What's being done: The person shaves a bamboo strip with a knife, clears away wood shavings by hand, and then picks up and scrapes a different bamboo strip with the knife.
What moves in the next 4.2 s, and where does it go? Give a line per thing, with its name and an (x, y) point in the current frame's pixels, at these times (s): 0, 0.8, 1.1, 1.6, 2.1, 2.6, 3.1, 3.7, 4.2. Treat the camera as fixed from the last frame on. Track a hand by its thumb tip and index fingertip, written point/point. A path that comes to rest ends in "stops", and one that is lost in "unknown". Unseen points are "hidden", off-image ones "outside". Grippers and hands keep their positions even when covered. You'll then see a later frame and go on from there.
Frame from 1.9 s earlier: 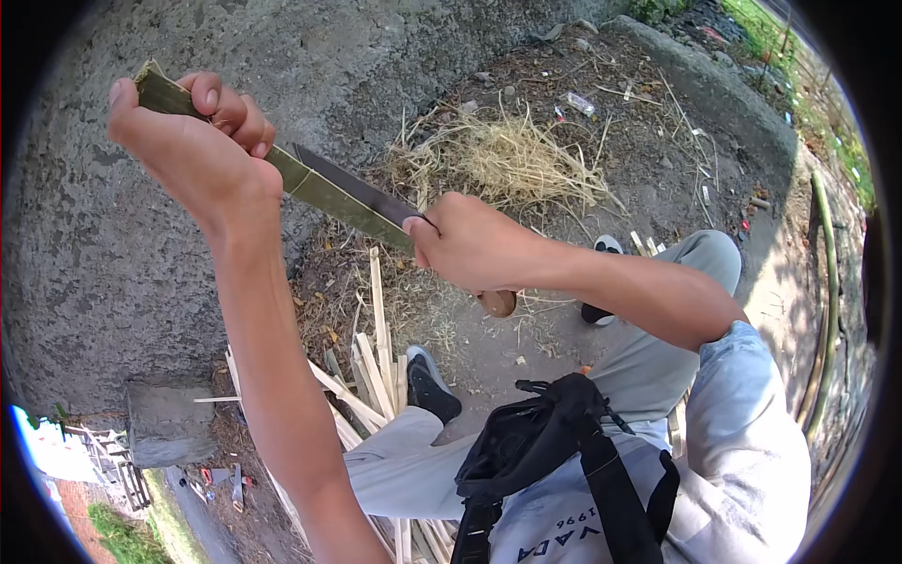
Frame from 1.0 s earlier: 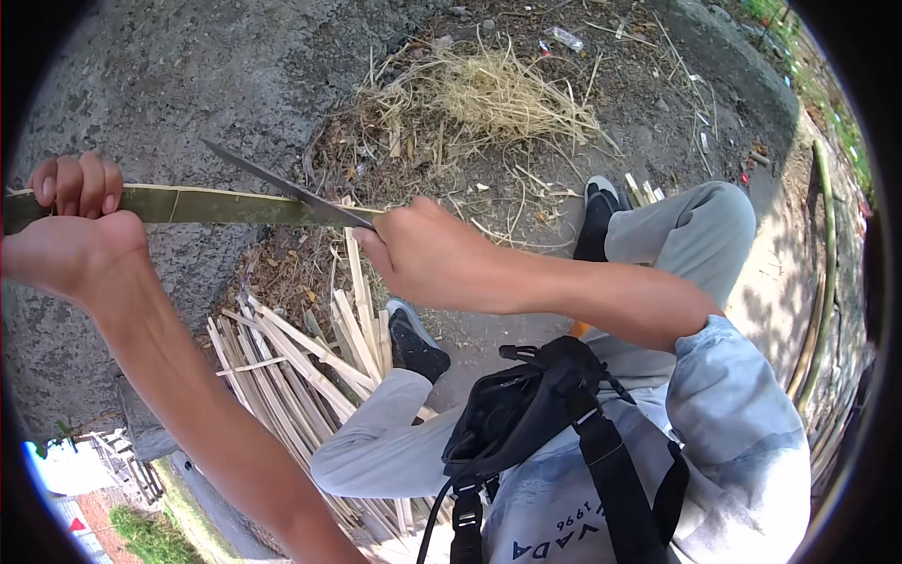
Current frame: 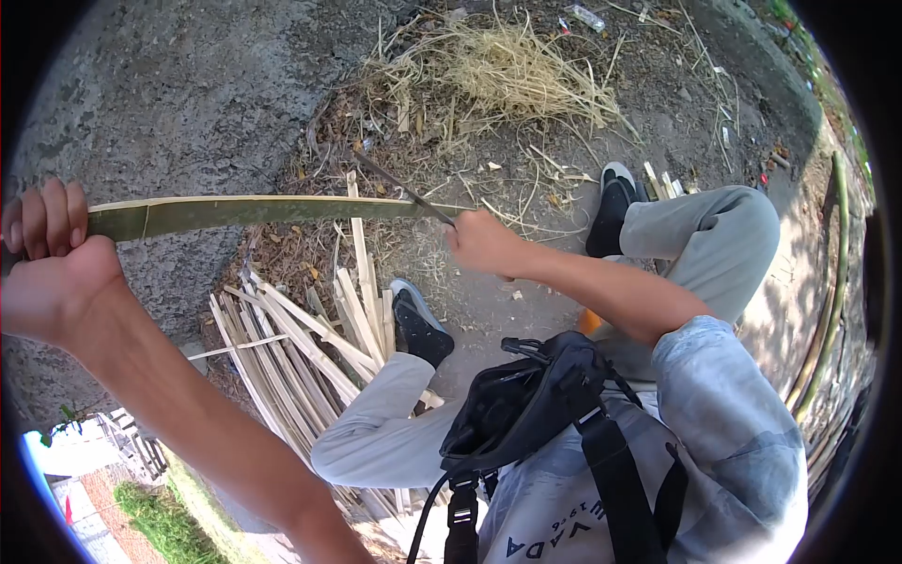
bamboo strip with green outer skin: (254, 210) (296, 197) (301, 206) (295, 206) (283, 207) (273, 246) (296, 311) (316, 309) (323, 309)
knife with wooden handle: (430, 207) (445, 219) (406, 211) (455, 225) (504, 241) (441, 230) (507, 256) (446, 263) (424, 254)
right hand: (439, 228)/(461, 243) (455, 235)/(468, 251) (423, 232)/(437, 245) (463, 242)/(473, 252) (518, 258)/(521, 263) (456, 248)/(473, 257) (524, 283)/(530, 278) (468, 268)/(481, 285) (460, 269)/(477, 286)

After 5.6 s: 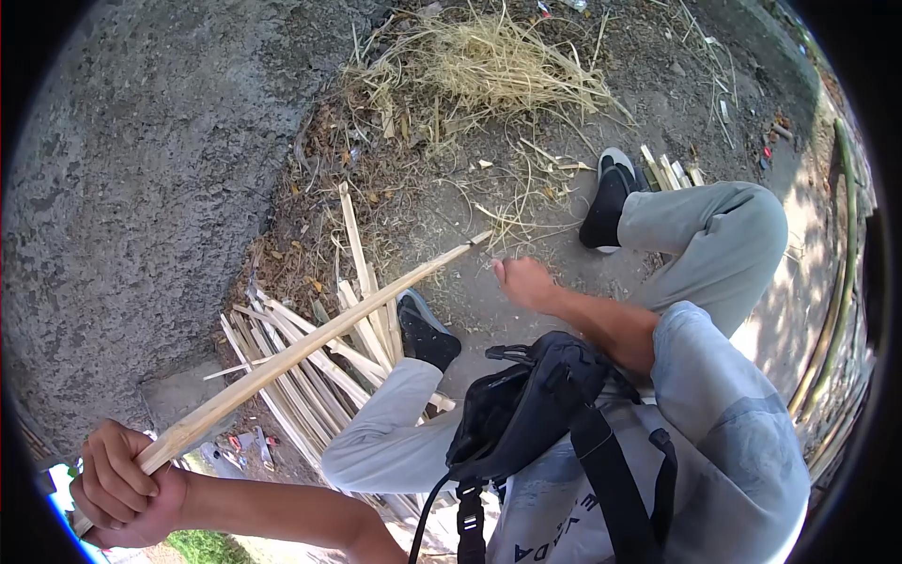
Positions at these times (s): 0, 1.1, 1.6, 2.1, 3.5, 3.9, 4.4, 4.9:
bamboo strip with green outer skin: (303, 348) (303, 344) (303, 343) (304, 347) (299, 340) (292, 347) (278, 359) (294, 380)
knife with wooden handle: (486, 255) (484, 260) (440, 275) (486, 248) (446, 264) (465, 268) (518, 257) (506, 263)
right hand: (498, 265)/(510, 277) (496, 269)/(509, 282) (458, 284)/(473, 295) (487, 265)/(497, 276) (475, 274)/(490, 282) (484, 276)/(498, 281) (523, 267)/(535, 275) (513, 273)/(527, 284)

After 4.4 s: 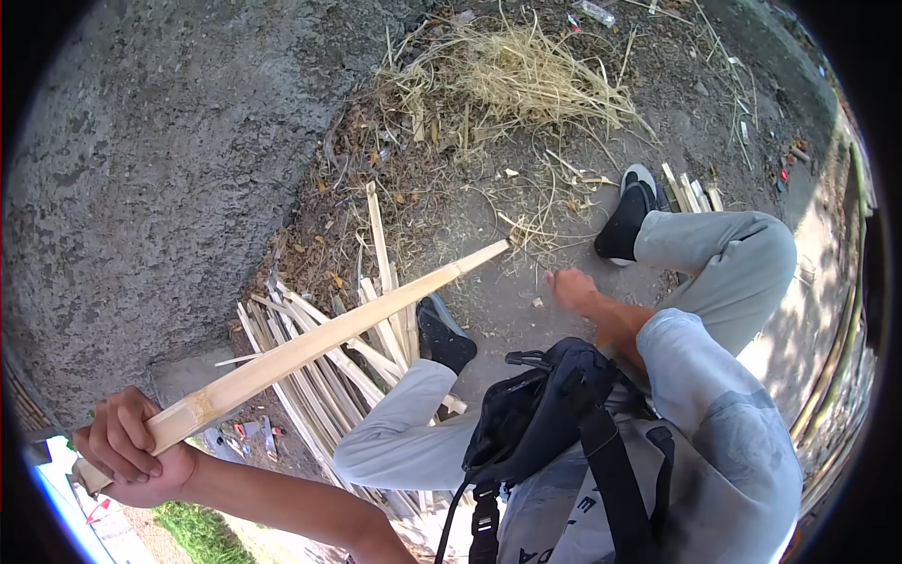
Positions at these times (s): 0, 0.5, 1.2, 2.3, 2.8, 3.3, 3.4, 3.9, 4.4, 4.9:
bamboo strip with green outer skin: (310, 345) (322, 367) (310, 374) (304, 394) (311, 394) (269, 395) (259, 398) (244, 400) (241, 309) (235, 273)
knife with wooden handle: (540, 265) (528, 271) (539, 274) (488, 290) (505, 275) (513, 257) (514, 257) (505, 286) (525, 261) (531, 257)
left hand: (71, 443)/(116, 476) (101, 486)/(138, 509) (84, 484)/(128, 514) (82, 506)/(132, 518) (98, 520)/(147, 530) (82, 478)/(122, 490) (80, 471)/(114, 483) (74, 470)/(94, 457) (32, 358)/(69, 302) (86, 262)/(88, 236)
right hand: (544, 276)/(554, 284) (534, 280)/(547, 292) (548, 282)/(559, 293) (507, 304)/(518, 313) (516, 292)/(527, 301) (525, 279)/(538, 268) (523, 281)/(535, 268) (508, 302)/(527, 311) (527, 282)/(545, 299) (530, 276)/(546, 295)

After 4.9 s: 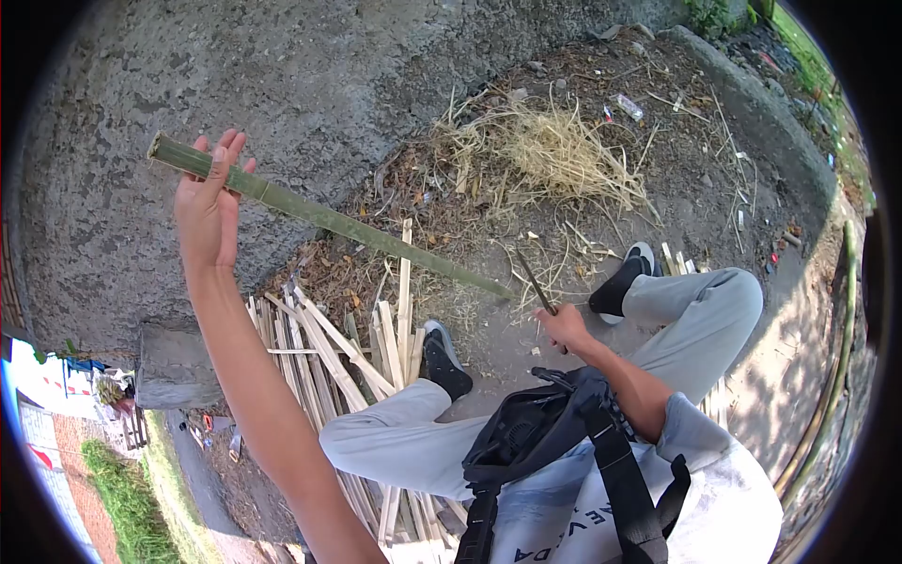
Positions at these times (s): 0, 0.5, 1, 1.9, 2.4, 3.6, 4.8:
bamboo strip with green outer skin: (331, 220) (323, 236) (345, 255) (372, 267) (351, 276) (365, 280) (307, 236)
knife with wooden handle: (541, 295) (497, 284) (495, 302) (487, 293) (459, 297) (467, 296) (484, 196)
left hand: (219, 148)/(209, 138) (175, 150)/(204, 170) (184, 176)/(201, 215) (195, 194)/(207, 249) (183, 212)/(194, 261) (179, 231)/(195, 279) (211, 142)/(224, 199)
right hand: (538, 310)/(549, 329) (510, 301)/(520, 323) (499, 306)/(506, 327) (492, 301)/(500, 329) (481, 309)/(488, 334) (480, 303)/(492, 328) (464, 277)/(499, 269)

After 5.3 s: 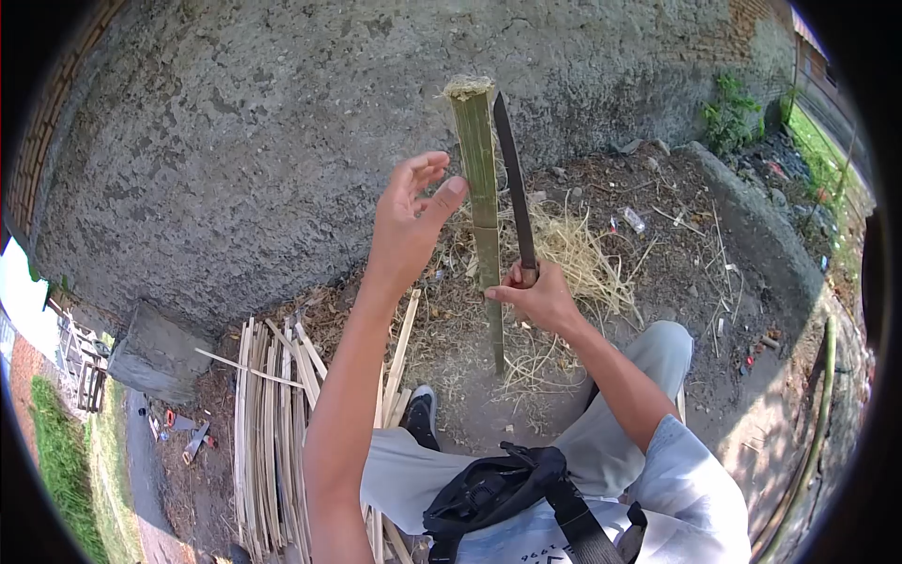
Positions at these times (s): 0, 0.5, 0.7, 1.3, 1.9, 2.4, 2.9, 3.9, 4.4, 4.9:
bamboo strip with green outer skin: (486, 240) (477, 225) (471, 229) (434, 243) (445, 244) (442, 218) (461, 206) (468, 248) (468, 248) (456, 215)
knife with wooden handle: (521, 219) (507, 216) (508, 223) (459, 197) (457, 236) (470, 217) (497, 213) (491, 264) (491, 259) (486, 225)
left hand: (455, 177)/(447, 164) (340, 112)/(366, 127) (328, 16)/(391, 28) (341, 56)/(375, 79) (353, 58)/(369, 86) (373, 46)/(380, 89) (404, 40)/(428, 68) (384, 53)/(418, 94) (399, 57)/(396, 72) (403, 54)/(408, 88)
right hand: (492, 292)/(522, 286) (487, 275)/(508, 266) (483, 280)/(502, 270) (479, 200)/(470, 244) (470, 239)/(474, 288) (482, 229)/(471, 281) (510, 214)/(494, 264) (499, 262)/(489, 301) (499, 263)/(492, 304) (499, 230)/(477, 281)

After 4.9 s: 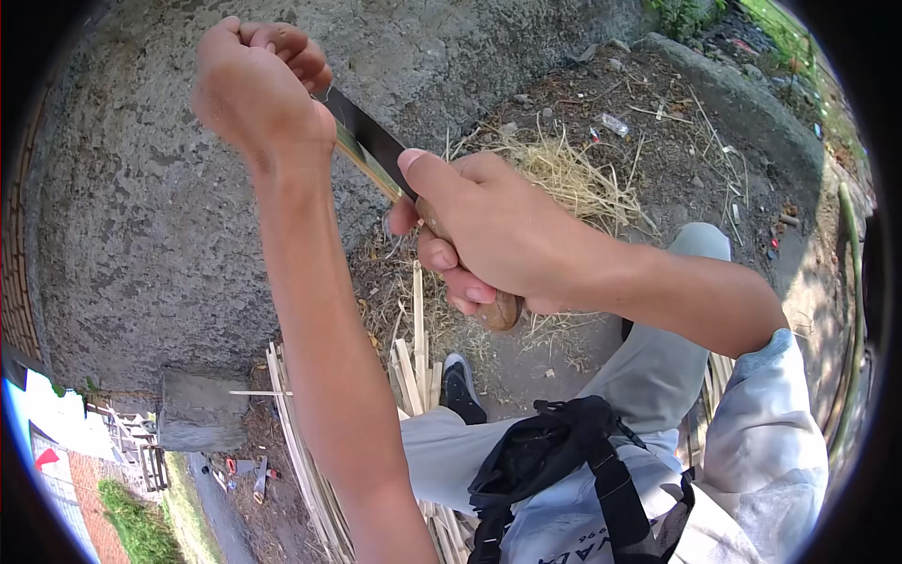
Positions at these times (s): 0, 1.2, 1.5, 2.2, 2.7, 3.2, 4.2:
bamboo strip with green outer skin: (369, 169) (365, 211) (347, 244) (370, 270) (282, 279) (297, 313) (364, 205)
knife with wooden handle: (399, 166) (463, 248) (483, 247) (547, 195) (569, 193) (581, 185) (576, 188)
left hand: (239, 32)/(252, 60) (204, 59)/(217, 104) (173, 122)/(190, 143) (183, 201)/(172, 198) (75, 192)/(74, 174) (96, 187)/(96, 179) (236, 110)/(231, 102)
right hand: (416, 166)/(415, 237) (479, 246)/(482, 284) (483, 268)/(508, 288) (537, 217)/(542, 225) (554, 205)/(556, 212) (567, 197)/(569, 203) (562, 196)/(567, 203)

